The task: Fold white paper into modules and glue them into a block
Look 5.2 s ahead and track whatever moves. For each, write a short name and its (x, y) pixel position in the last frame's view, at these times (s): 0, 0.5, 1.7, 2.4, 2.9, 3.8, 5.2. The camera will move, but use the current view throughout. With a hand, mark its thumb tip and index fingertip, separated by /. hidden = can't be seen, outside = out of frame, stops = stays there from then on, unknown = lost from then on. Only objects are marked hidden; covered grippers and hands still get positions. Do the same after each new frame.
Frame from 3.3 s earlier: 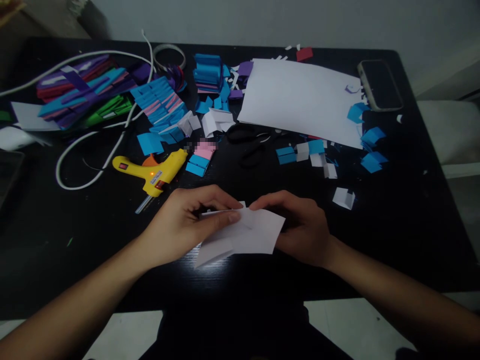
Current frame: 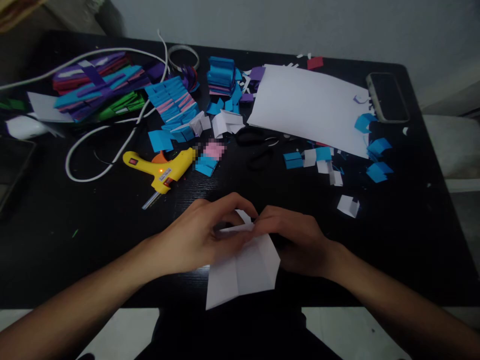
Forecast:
creased white paper piece: (241, 263) (244, 248) (238, 249) (241, 273) (245, 269) (243, 270) (249, 235)
left hand: (251, 235)/(254, 220) (240, 218)/(250, 205) (240, 216)/(248, 216) (248, 242)/(256, 238) (233, 234)/(256, 234) (241, 243)/(255, 249) (243, 209)/(241, 202)
right hand: (259, 240)/(252, 243) (258, 240)/(260, 238) (258, 246)/(255, 214) (255, 255)/(252, 233) (257, 255)/(253, 230) (255, 255)/(251, 238) (259, 223)/(248, 208)

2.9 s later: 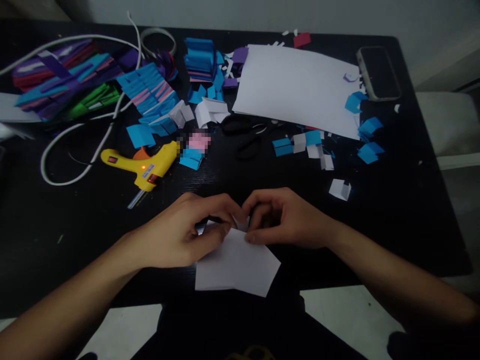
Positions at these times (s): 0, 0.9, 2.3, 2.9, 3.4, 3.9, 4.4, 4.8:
creased white paper piece: (235, 260) (233, 262) (238, 226) (240, 203) (239, 197) (242, 207) (254, 225) (247, 226)
left hand: (222, 227)/(245, 224) (231, 235)/(245, 240) (230, 201)/(227, 193) (231, 221)/(241, 184) (223, 205)/(237, 177) (220, 200)/(239, 186) (241, 259)/(247, 184) (226, 220)/(242, 193)
right hand: (247, 245)/(242, 221) (244, 246)/(240, 230) (248, 214)/(235, 199) (253, 198)/(250, 178) (251, 198)/(252, 173) (251, 198)/(250, 178) (254, 198)/(252, 177) (255, 206)/(252, 188)

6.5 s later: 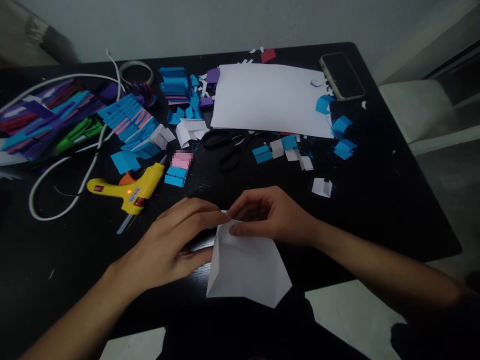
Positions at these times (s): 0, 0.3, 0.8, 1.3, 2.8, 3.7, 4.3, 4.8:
creased white paper piece: (245, 262) (233, 250) (231, 249) (233, 248) (252, 262) (261, 286) (264, 286) (262, 280)
left hand: (222, 244)/(228, 220) (215, 229)/(215, 213) (215, 235)/(225, 228) (213, 232)/(220, 229) (205, 248)/(221, 230) (215, 255)/(221, 265) (217, 259)/(225, 266) (214, 255)/(221, 258)
right hand: (232, 240)/(228, 219) (234, 231)/(222, 209) (232, 232)/(230, 223) (233, 231)/(227, 222) (234, 245)/(225, 227) (246, 288)/(226, 248) (247, 292)/(226, 261) (240, 275)/(226, 256)

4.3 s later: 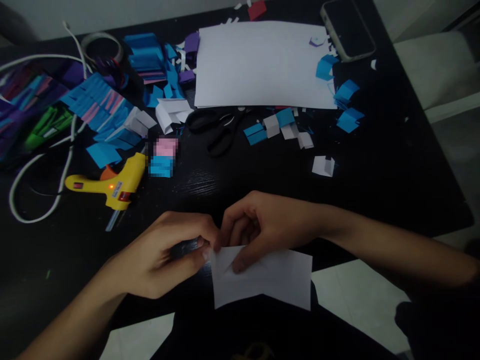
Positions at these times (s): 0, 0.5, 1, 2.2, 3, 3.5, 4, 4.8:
creased white paper piece: (259, 276) (256, 270) (258, 282) (254, 270) (260, 283) (258, 281) (262, 285) (265, 307)
left hand: (209, 251)/(217, 258) (205, 248)/(212, 250) (208, 265)/(230, 263) (204, 259)/(217, 258) (203, 263)/(215, 267) (203, 264)/(213, 271) (203, 268)/(214, 272) (216, 279)/(230, 286)
right hand: (241, 284)/(219, 252) (232, 267)/(218, 248) (237, 277)/(227, 237) (241, 247)/(226, 243) (240, 262)/(223, 251) (236, 270)/(224, 260) (237, 269)/(225, 261) (249, 292)/(236, 248)

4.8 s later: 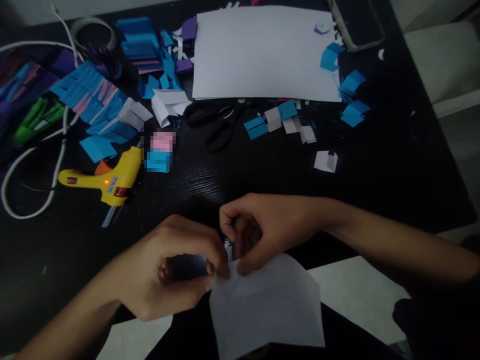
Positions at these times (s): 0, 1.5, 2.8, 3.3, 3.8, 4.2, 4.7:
creased white paper piece: (265, 304) (266, 300) (240, 228) (220, 226) (214, 220) (205, 201) (215, 201)
left hand: (215, 276)/(229, 283) (219, 273)/(230, 271) (201, 246)/(205, 226) (193, 235)/(185, 225) (192, 239)/(168, 206) (182, 221)/(190, 217) (173, 201)/(169, 186)
right hand: (249, 289)/(235, 245) (245, 277)/(205, 235) (279, 227)/(240, 221) (242, 214)/(243, 219) (239, 212)/(224, 188) (241, 174)/(239, 161) (229, 187)/(229, 182)

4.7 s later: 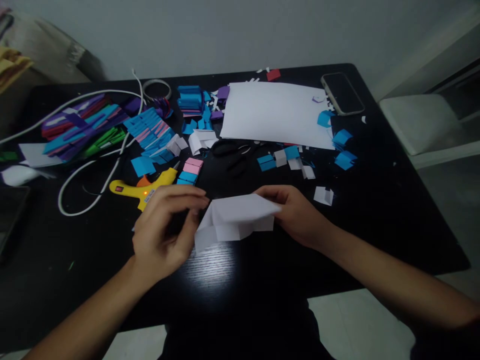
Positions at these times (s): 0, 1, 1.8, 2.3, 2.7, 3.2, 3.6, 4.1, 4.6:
creased white paper piece: (235, 217) (236, 220) (237, 226) (235, 222) (234, 219) (232, 215) (237, 211) (241, 209) (244, 209)
left hand: (203, 213)/(207, 201) (223, 210)/(220, 217) (217, 229)/(224, 220) (213, 221)/(220, 215) (216, 222)/(224, 211) (224, 225)/(229, 216) (222, 234)/(219, 189) (220, 212)/(221, 193) (220, 217)/(226, 191)
right hand: (247, 207)/(246, 204) (243, 208)/(245, 209) (260, 217)/(248, 222) (265, 220)/(244, 207) (248, 218)/(243, 210) (249, 219)/(243, 215) (251, 200)/(249, 190) (257, 215)/(240, 187) (247, 202)/(245, 200)

